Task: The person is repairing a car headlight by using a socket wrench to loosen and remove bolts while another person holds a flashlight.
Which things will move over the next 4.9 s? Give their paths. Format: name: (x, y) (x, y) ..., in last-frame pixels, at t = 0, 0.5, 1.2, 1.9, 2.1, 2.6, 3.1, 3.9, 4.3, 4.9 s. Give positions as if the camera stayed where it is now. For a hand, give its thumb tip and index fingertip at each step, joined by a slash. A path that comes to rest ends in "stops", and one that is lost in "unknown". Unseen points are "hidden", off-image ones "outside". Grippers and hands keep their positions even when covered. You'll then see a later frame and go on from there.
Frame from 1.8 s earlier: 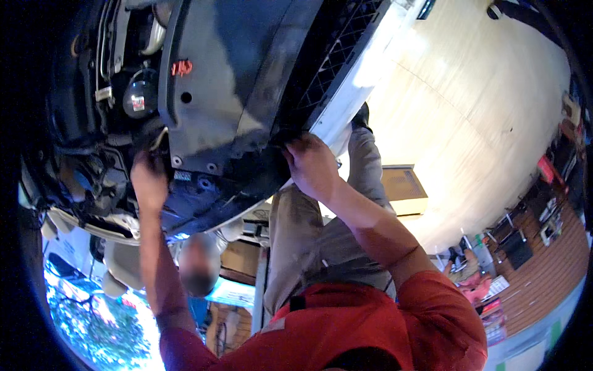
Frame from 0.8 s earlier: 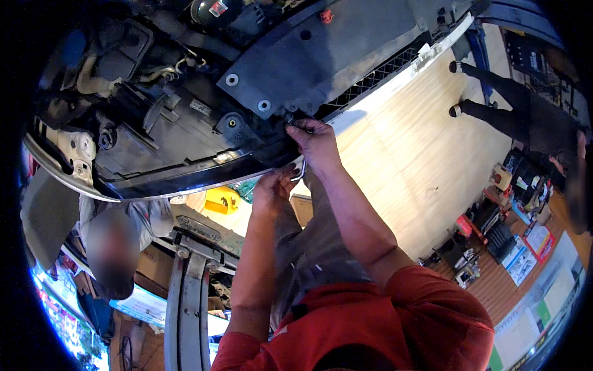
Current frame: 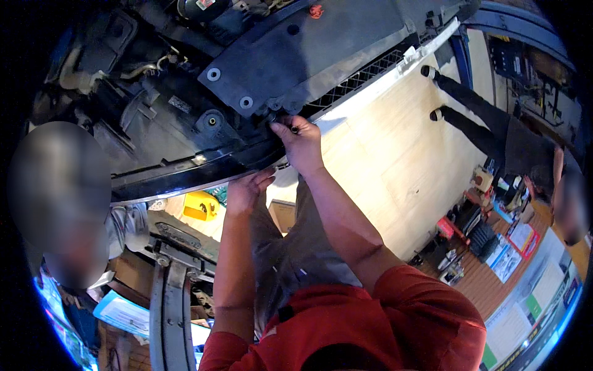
headlight mounting bolt with washer: (273, 119) (265, 115) (259, 105) (263, 100) (266, 99) (262, 102) (262, 102) (271, 105) (266, 107) (262, 109)
left hand: (251, 169)/(260, 162) (250, 169)/(251, 164) (266, 142)/(228, 166) (261, 149)/(233, 158) (198, 165)/(167, 179) (222, 108)/(197, 86) (221, 104)/(196, 91) (226, 116)/(212, 97) (221, 112)/(198, 98) (215, 112)/(194, 103)
right hand: (271, 128)/(274, 123) (269, 124)/(272, 116) (265, 112)/(272, 107) (264, 109)/(274, 105) (266, 109)/(275, 104) (260, 110)/(271, 105) (266, 108)/(273, 107) (275, 111)/(281, 108) (269, 118)/(274, 110) (268, 119)/(271, 114)

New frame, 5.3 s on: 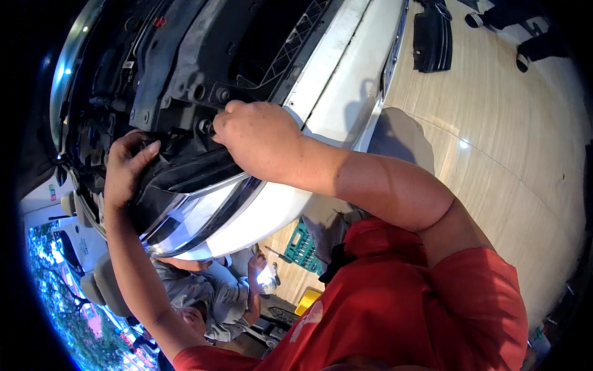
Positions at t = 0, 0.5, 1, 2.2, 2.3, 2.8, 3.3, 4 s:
left hand: (158, 146)/(153, 147) (162, 145)/(159, 145) (166, 144)/(158, 145) (171, 142)/(164, 141) (171, 141)/(163, 141) (173, 141)/(162, 143) (172, 143)/(162, 143) (167, 143)/(159, 143)
right hand: (222, 137)/(231, 132) (217, 132)/(232, 128) (221, 133)/(234, 123) (223, 128)/(240, 121) (220, 125)/(238, 119) (223, 126)/(240, 116) (224, 128)/(241, 122) (435, 120)/(435, 129)

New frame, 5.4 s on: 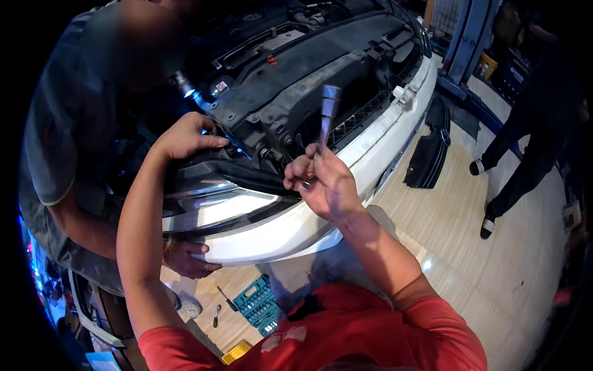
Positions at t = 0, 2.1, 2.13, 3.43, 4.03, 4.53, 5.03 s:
L-shaped metal socket wrench: (323, 137) (266, 168) (267, 169) (250, 173) (249, 171) (251, 175) (259, 170)
right hand: (310, 160)/(298, 146) (270, 159)/(279, 163) stops

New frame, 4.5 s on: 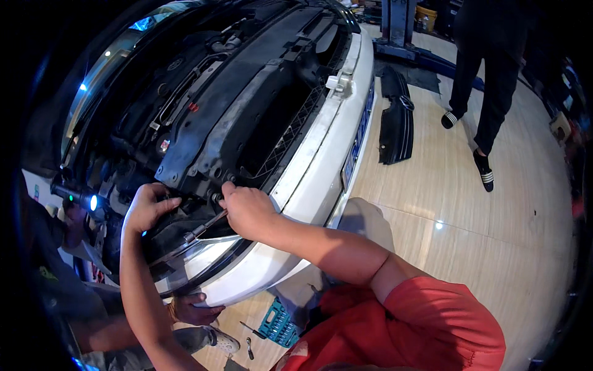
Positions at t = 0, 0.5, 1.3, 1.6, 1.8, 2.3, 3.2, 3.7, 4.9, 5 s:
L-shaped metal socket wrench: (214, 220) (220, 213) (228, 205) (225, 206) (228, 212) (227, 208) (228, 193) (276, 216) (245, 209) (245, 210)
right hand: (224, 201)/(230, 201) (226, 201)/(233, 203) (228, 197)/(234, 197) (230, 197)/(235, 197) (230, 198)/(234, 198) (230, 198)/(234, 196) (231, 196)/(235, 196) (289, 221)/(286, 218) (267, 238)/(246, 215) (271, 245)/(251, 220)

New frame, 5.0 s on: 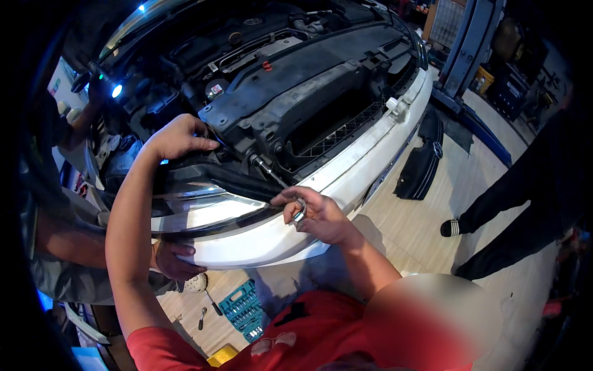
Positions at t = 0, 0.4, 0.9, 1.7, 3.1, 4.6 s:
left hand: (216, 146)/(205, 144) (214, 147)/(205, 143) (214, 147)/(203, 143) (212, 147)/(201, 146) (247, 162)/(250, 160) (234, 229)/(203, 216)
right hand: (292, 225)/(282, 194) (305, 190)/(292, 193) (292, 203)/(288, 187) (284, 201)/(282, 176) (287, 193)/(272, 178) (308, 170)/(309, 196)

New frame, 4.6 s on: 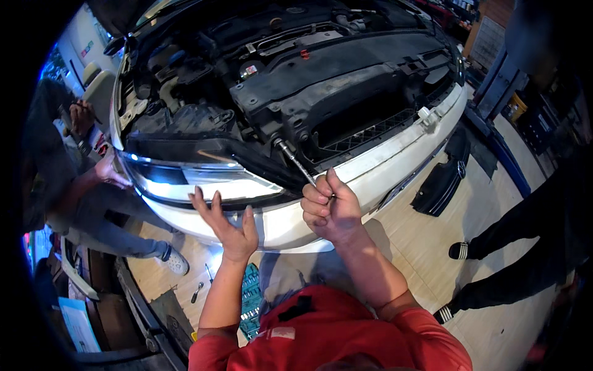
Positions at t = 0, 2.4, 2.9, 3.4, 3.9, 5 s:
L-shaped metal socket wrench: (303, 169) (305, 158) (296, 162) (310, 172) (296, 156) (279, 145)
left hand: (245, 210)/(216, 192) (274, 222)/(253, 206) (254, 205)/(223, 189) (243, 176)/(220, 155) (243, 175)/(219, 155) (232, 172)/(196, 154)
right hand: (329, 164)/(326, 190) (323, 166)/(319, 160) (311, 173)/(301, 169) (314, 192)/(312, 163) (317, 181)/(307, 157) (276, 164)/(282, 159)

